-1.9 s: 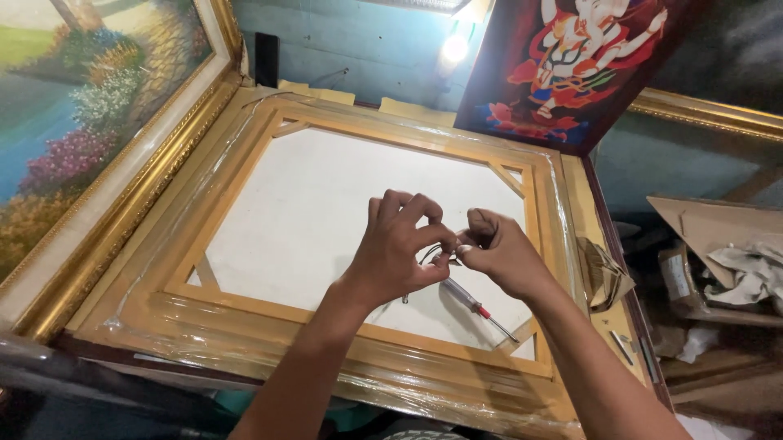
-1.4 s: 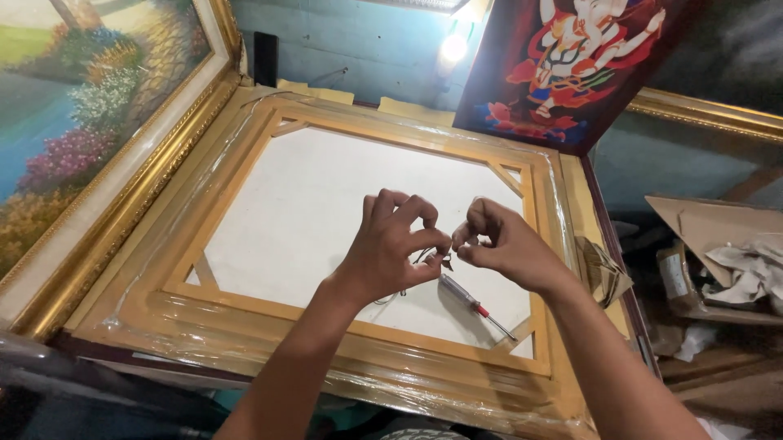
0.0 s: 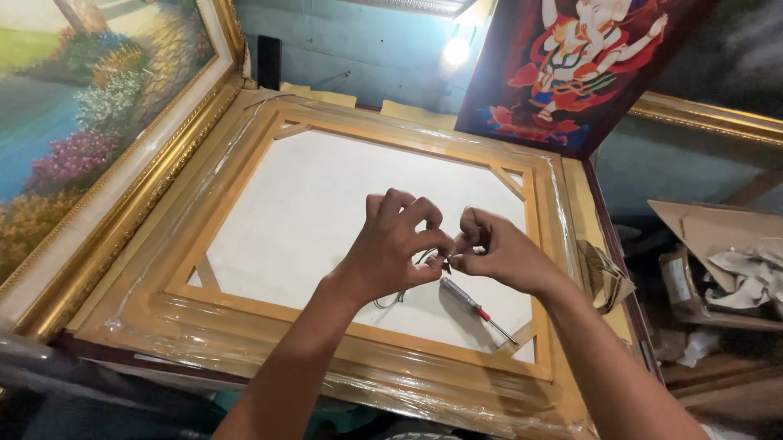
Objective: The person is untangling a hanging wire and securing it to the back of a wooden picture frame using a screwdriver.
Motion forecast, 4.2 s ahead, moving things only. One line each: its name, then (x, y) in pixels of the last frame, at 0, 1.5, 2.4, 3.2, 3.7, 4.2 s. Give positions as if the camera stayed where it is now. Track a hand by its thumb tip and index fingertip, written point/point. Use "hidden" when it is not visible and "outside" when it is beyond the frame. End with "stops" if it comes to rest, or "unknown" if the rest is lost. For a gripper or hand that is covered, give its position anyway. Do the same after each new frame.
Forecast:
thin dark hanging wire: (422, 260) (409, 281) (404, 285) (387, 294) (408, 297) (431, 273)
small metal ring hanger: (447, 265) (459, 244) (452, 261) (428, 267) (448, 260) (456, 255)
left hand: (437, 256)/(436, 254) (447, 245)/(444, 242) (440, 251)/(440, 248) (414, 263)/(415, 261) (431, 269)/(427, 266) (448, 260)/(447, 258)
right hand: (453, 266)/(472, 241) (459, 243)/(487, 232) (462, 258)/(469, 236) (430, 257)/(442, 244) (454, 257)/(472, 248) (459, 255)/(476, 251)

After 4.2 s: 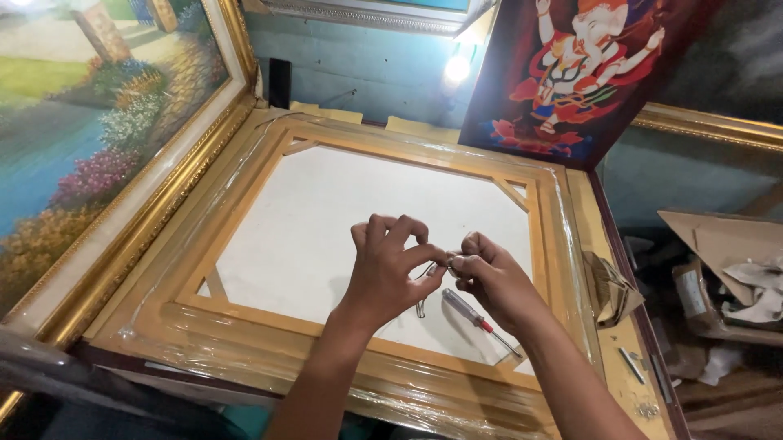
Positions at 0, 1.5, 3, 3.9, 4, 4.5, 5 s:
thin dark hanging wire: (423, 279) (393, 286) (401, 276) (396, 282) (396, 283) (392, 296) (398, 290)
small metal ring hanger: (448, 260) (420, 265) (425, 264) (406, 254) (406, 260) (414, 261) (432, 268)
left hand: (439, 265)/(438, 264) (409, 265)/(406, 262) (409, 271)/(406, 269) (397, 273)/(396, 267) (396, 274)/(397, 268) (409, 263)/(412, 257) (412, 259)/(415, 243)
right hand: (450, 260)/(468, 257) (422, 262)/(417, 238) (452, 235)/(459, 221) (481, 225)/(471, 226) (480, 232)/(473, 235) (414, 266)/(417, 238) (431, 270)/(431, 263)

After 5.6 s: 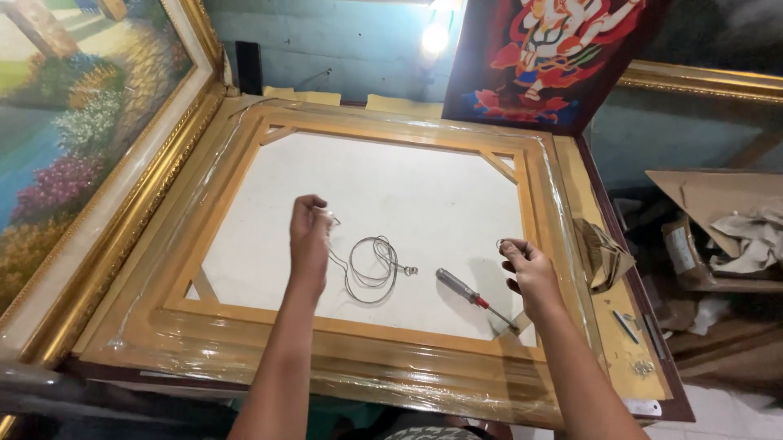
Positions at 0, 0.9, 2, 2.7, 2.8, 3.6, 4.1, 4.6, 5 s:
thin dark hanging wire: (371, 265) (478, 259) (494, 258) (382, 260) (381, 260) (389, 241) stops
small metal ring hanger: (500, 244) (678, 335) hidden (618, 297) stops
small metal ring hanger: (410, 270) (410, 270) (410, 270) (410, 270) (410, 270) (410, 270) (409, 279) (394, 283) (397, 289)
left hand: (328, 219)/(324, 207) (566, 274)/(568, 269) (531, 240)/(529, 227) (362, 263)/(353, 244) (366, 266)/(361, 248) (368, 264)/(370, 256) (373, 268)/(376, 260) (376, 278)/(392, 256) (374, 275)/(380, 262)
right hand: (505, 243)/(503, 245) (693, 341)/(694, 336) (648, 274)/(644, 267) (418, 276)/(417, 269) (416, 271)/(416, 268) (453, 219)/(466, 204) (406, 277)/(412, 271) (402, 274)/(400, 267) (404, 290)/(402, 285)

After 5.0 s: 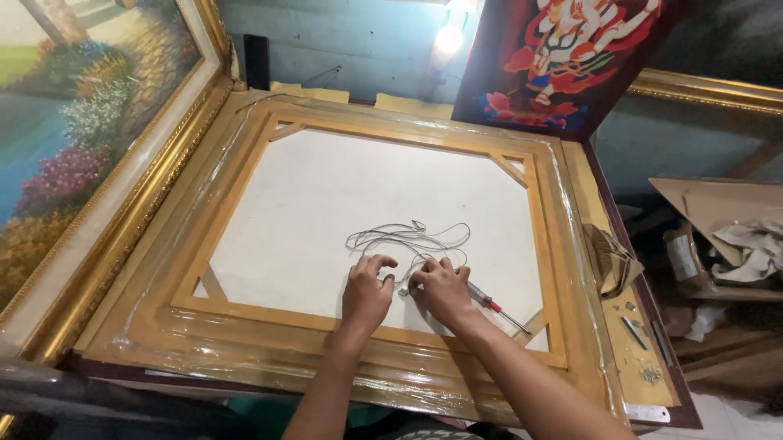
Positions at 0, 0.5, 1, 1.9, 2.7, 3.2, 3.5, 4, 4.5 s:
small metal ring hanger: (405, 291) (414, 279) (425, 260) (432, 256) (442, 259) (439, 249) (443, 244) stops
left hand: (389, 278)/(395, 265) (409, 279)/(415, 270) (426, 275)/(424, 254) (424, 261)/(421, 250) (435, 262)/(438, 251) (434, 244)/(434, 240) (437, 244)/(436, 239) (444, 248)/(441, 239) (439, 250)/(438, 240)
right hand: (416, 293)/(414, 288) (419, 272)/(421, 277) (430, 254)/(433, 259) (437, 259)/(446, 254) (445, 263)/(464, 266) (443, 256)/(443, 255) (442, 255)/(455, 230) (455, 236)/(456, 234) (448, 244)/(465, 248)

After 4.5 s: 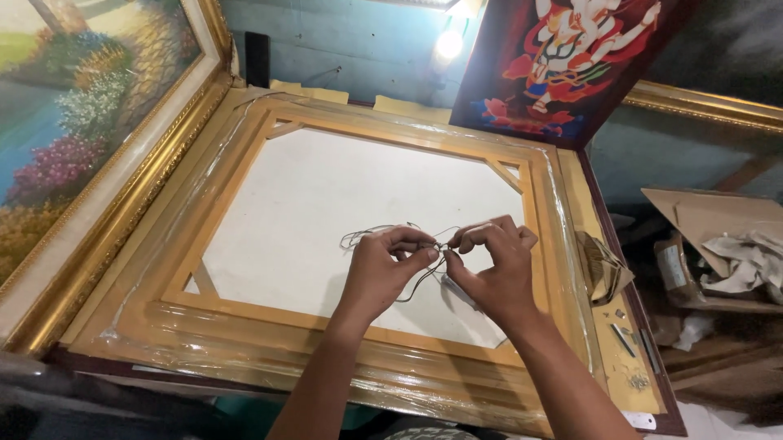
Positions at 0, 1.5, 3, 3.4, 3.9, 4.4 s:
small metal ring hanger: (443, 248) (438, 262) (444, 263) (444, 260) (445, 263) (452, 267)
left hand: (436, 253)/(435, 244) (431, 270)/(437, 260) (441, 271)/(443, 259) (441, 271)/(441, 258) (443, 275)/(442, 261) (453, 281)/(451, 269)
right hand: (445, 248)/(461, 253) (444, 266)/(463, 256) (442, 262)/(463, 256) (445, 262)/(463, 238) (443, 270)/(456, 249) (450, 274)/(460, 256)

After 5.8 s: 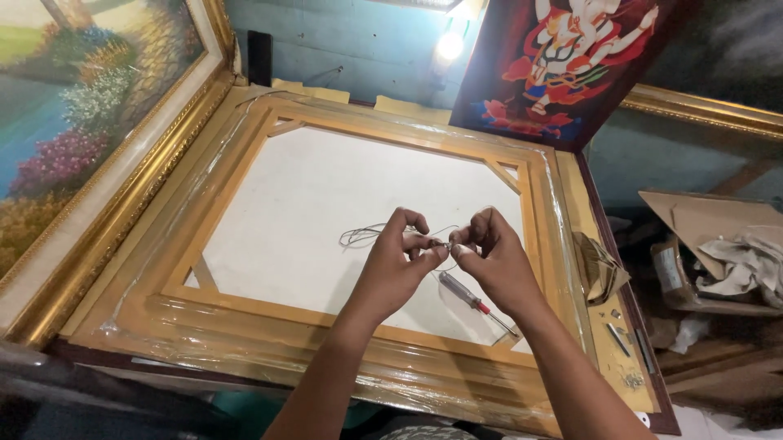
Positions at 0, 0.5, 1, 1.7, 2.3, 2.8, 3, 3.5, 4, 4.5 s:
thin dark hanging wire: (382, 236) (387, 238) (402, 236) (409, 232) (376, 236) (375, 236) (375, 235) (381, 236) (382, 239) (374, 236)
left hand: (442, 253)/(426, 233) (440, 262)/(421, 244) (433, 249)/(431, 245) (441, 247)/(441, 248) (446, 254)/(435, 233) (445, 248)/(440, 223) (451, 251)/(443, 226) (446, 254)/(448, 235) (454, 254)/(451, 246) (450, 244)/(442, 229)
right hand: (454, 252)/(477, 238) (452, 258)/(474, 244) (452, 252)/(481, 244) (456, 250)/(475, 242) (457, 248)/(474, 237) (460, 248)/(479, 235) (464, 249)/(483, 240) (463, 254)/(485, 235) (465, 255)/(492, 241) (465, 248)/(496, 229)

